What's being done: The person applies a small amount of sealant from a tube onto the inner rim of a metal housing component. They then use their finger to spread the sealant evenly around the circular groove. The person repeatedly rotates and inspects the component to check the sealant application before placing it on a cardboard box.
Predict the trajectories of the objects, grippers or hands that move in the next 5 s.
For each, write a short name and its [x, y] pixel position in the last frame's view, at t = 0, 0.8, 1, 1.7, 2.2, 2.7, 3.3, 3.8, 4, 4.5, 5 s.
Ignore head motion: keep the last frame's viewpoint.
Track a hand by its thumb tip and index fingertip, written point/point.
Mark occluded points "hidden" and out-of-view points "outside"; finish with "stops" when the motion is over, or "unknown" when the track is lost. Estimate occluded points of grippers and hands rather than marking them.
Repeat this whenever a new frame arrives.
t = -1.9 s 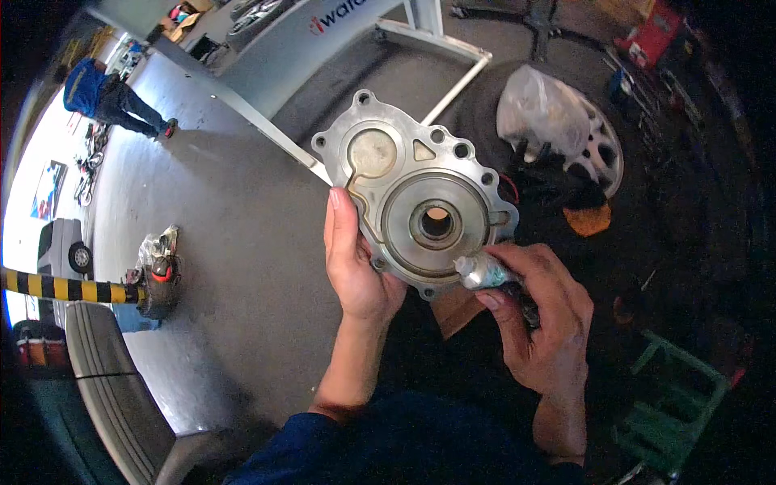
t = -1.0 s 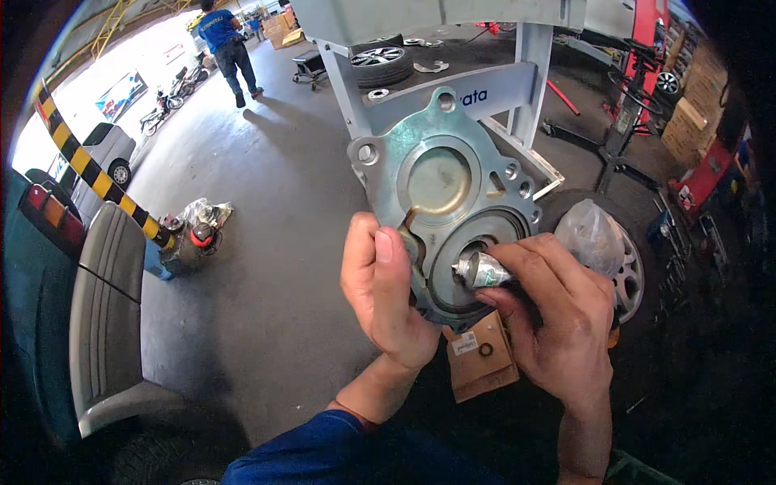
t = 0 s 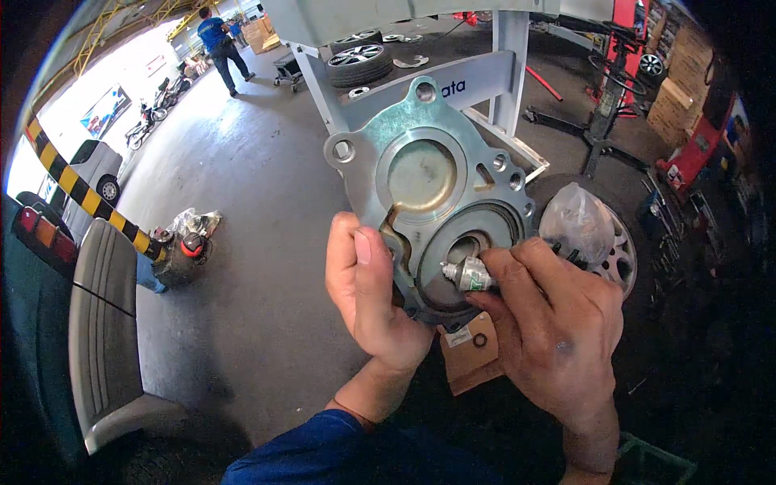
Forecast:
silver metal housing cover: [439, 212] [447, 212] [450, 213] [464, 211] [480, 202] [485, 202] [484, 200] [491, 203] [495, 203] [510, 205] [523, 197]
small silver sealant tube: [475, 275] [478, 280] [481, 281] [493, 281] [506, 273] [517, 272] [528, 267] [531, 265] [535, 265] [538, 265] [550, 275]
left hand: [350, 227]/[385, 243] [360, 230]/[385, 250] [359, 235]/[386, 215] [384, 219]/[408, 241] [416, 195]/[435, 229] [427, 188]/[440, 225] [415, 191]/[436, 226] [428, 195]/[445, 226] [440, 195]/[450, 229] [468, 203]/[468, 235] [496, 185]/[486, 226]
right hand: [487, 306]/[498, 266] [502, 314]/[506, 269] [509, 313]/[509, 269] [537, 295]/[521, 261] [550, 281]/[529, 249] [565, 285]/[543, 250] [575, 283]/[551, 241] [566, 292]/[559, 247] [570, 291]/[562, 249] [573, 292]/[570, 258] [555, 293]/[557, 255]

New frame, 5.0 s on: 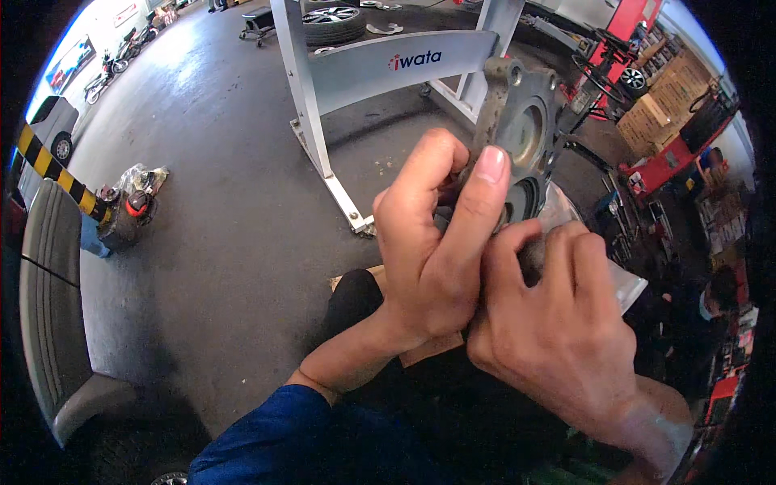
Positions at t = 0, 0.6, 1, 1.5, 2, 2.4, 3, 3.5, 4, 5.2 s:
silver metal housing cover: [524, 170] [486, 185] [486, 220] [499, 237] [367, 227] [333, 241] [292, 238] [297, 233] [302, 231] [393, 194]
small silver sealant tube: [531, 258] [613, 269] [545, 285] [539, 272] [453, 315] [403, 309] [403, 320] stops
left hand: [497, 150]/[473, 196] [421, 143]/[451, 156] [432, 172]/[455, 201] [461, 185]/[496, 189] [330, 210]/[362, 203] [298, 233]/[325, 218] [262, 232]/[279, 218] [269, 226]/[288, 216] [271, 222]/[290, 210] [312, 213]/[365, 218]
right hand: [533, 277]/[542, 239] [607, 281]/[621, 246] [541, 294]/[535, 281] [532, 281]/[547, 264] [455, 303]/[457, 297] [404, 307]/[413, 301] [590, 449]/[602, 440] [421, 484]/outside [571, 338]/[567, 335] [468, 296]/[452, 223]

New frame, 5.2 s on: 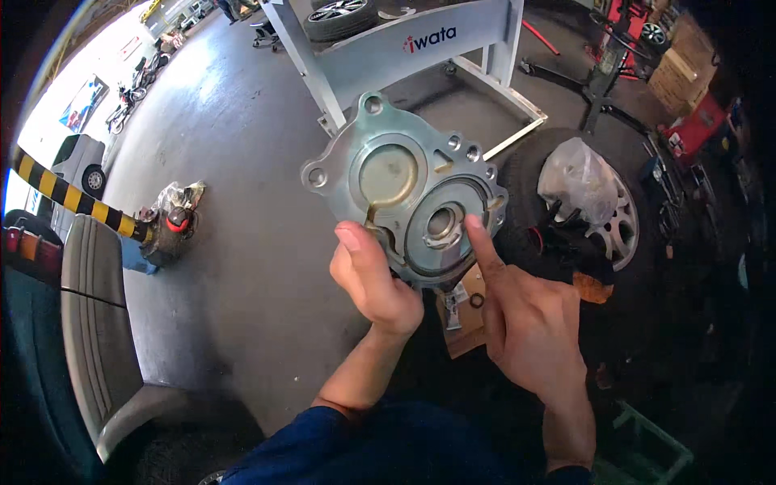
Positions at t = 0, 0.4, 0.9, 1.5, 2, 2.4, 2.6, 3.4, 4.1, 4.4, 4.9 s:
silver metal housing cover: [412, 198] [426, 194] [430, 194] [438, 199] [445, 205] [445, 207] [444, 208] [438, 215] [434, 219] [430, 222] [414, 221]
left hand: [328, 230]/[388, 224] [360, 249]/[396, 190] [370, 261]/[401, 192] [380, 294]/[388, 194] [394, 307]/[402, 201] [395, 314]/[380, 211] [394, 315]/[376, 214] [391, 316]/[371, 219] [382, 314]/[377, 212] [380, 292]/[392, 237] [364, 281]/[378, 242]
right hand: [504, 295]/[480, 221] [494, 294]/[479, 214] [491, 300]/[481, 211] [494, 308]/[484, 223] [496, 311]/[485, 230] [496, 314]/[481, 231] [495, 311]/[478, 235] [491, 319]/[472, 248] [481, 320]/[464, 253] [479, 323]/[462, 255] [476, 321]/[453, 252]

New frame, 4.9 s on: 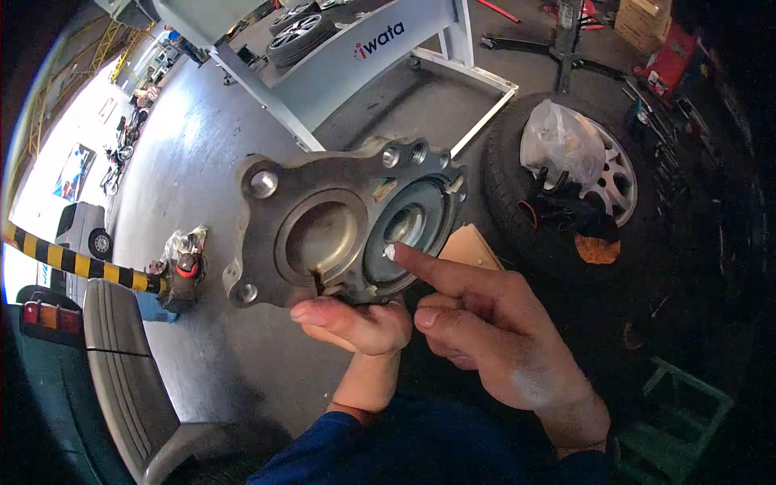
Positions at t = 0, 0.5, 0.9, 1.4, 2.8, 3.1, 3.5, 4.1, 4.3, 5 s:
silver metal housing cover: [360, 228] [357, 232] [355, 233] [356, 236] [355, 247] [355, 247] [356, 249] [374, 218] [392, 213] [451, 187]
left hand: [315, 293]/[337, 254] [320, 294]/[325, 256] [323, 294]/[317, 257] [320, 296]/[313, 253] [298, 308]/[299, 245] [296, 307]/[296, 240] [291, 305]/[295, 236] [286, 242]/[316, 189] [309, 201]/[352, 167] [401, 109]/[455, 128]
right hand: [424, 315]/[400, 250] [422, 322]/[392, 255] [425, 319]/[389, 256] [438, 306]/[389, 261] [518, 225]/[396, 249] [529, 223]/[400, 250] [539, 222]/[406, 247] [583, 247]/[479, 233] [645, 267]/[534, 245] [567, 256]/[487, 199]

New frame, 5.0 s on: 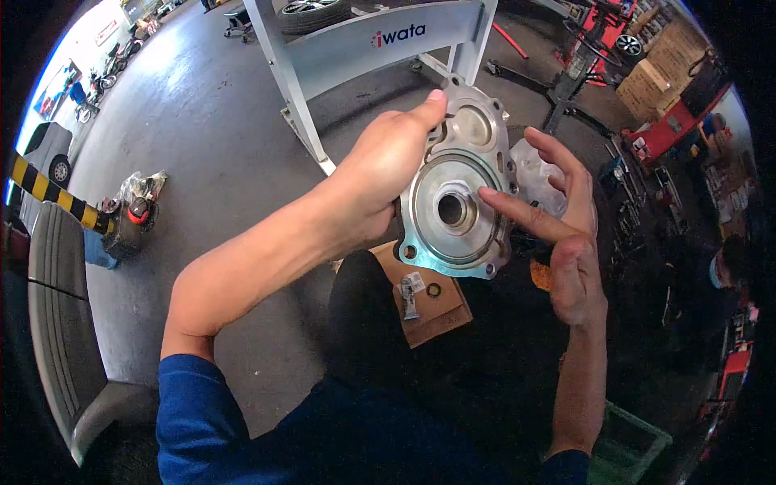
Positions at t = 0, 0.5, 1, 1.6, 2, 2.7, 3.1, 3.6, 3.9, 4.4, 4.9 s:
silver metal housing cover: [461, 179] [472, 185] [474, 182] [476, 176] [479, 171] [486, 152] [487, 134] [483, 130] [483, 131] stops
left hand: [441, 96]/[477, 129] [460, 100]/[486, 143] [468, 98]/[488, 141] [467, 94]/[492, 142] [466, 89]/[487, 143] [462, 75]/[453, 140] [459, 65]/[450, 133] [439, 48]/[449, 122] [440, 50]/[451, 123] [445, 53]/[453, 122] [454, 55]/[456, 124]
right hand: [575, 249]/[498, 196] [543, 258]/[494, 198] [513, 260]/[493, 197] [489, 268]/[501, 200] [483, 271]/[496, 198] [478, 269]/[497, 193] [467, 262]/[489, 188] [620, 248]/[524, 171] [597, 245]/[507, 172] [524, 266]/[525, 170] [477, 260]/[504, 176]

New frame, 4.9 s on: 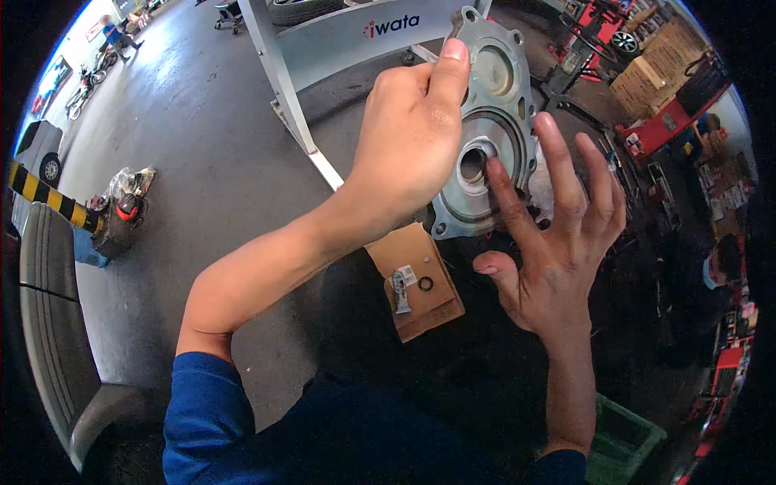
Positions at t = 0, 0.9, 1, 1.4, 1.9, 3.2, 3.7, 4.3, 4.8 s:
silver metal housing cover: [485, 126] [489, 127] [490, 131] [485, 146] [488, 147] [504, 117] [510, 115] [506, 113] [501, 110]
left hand: [451, 44]/[450, 116] [457, 48]/[457, 116] [458, 51]/[463, 118] [469, 60]/[498, 94] [466, 60]/[499, 102] [477, 45]/[474, 114] [484, 47]/[477, 117] [468, 58]/[466, 128] [423, 50]/[464, 103]
right hand: [473, 258]/[501, 170] [538, 225]/[521, 159] [529, 214]/[521, 156] [530, 237]/[516, 164] [515, 241]/[509, 167] [484, 262]/[512, 178] [492, 265]/[506, 175] [541, 286]/[490, 177] [598, 328]/[532, 167]

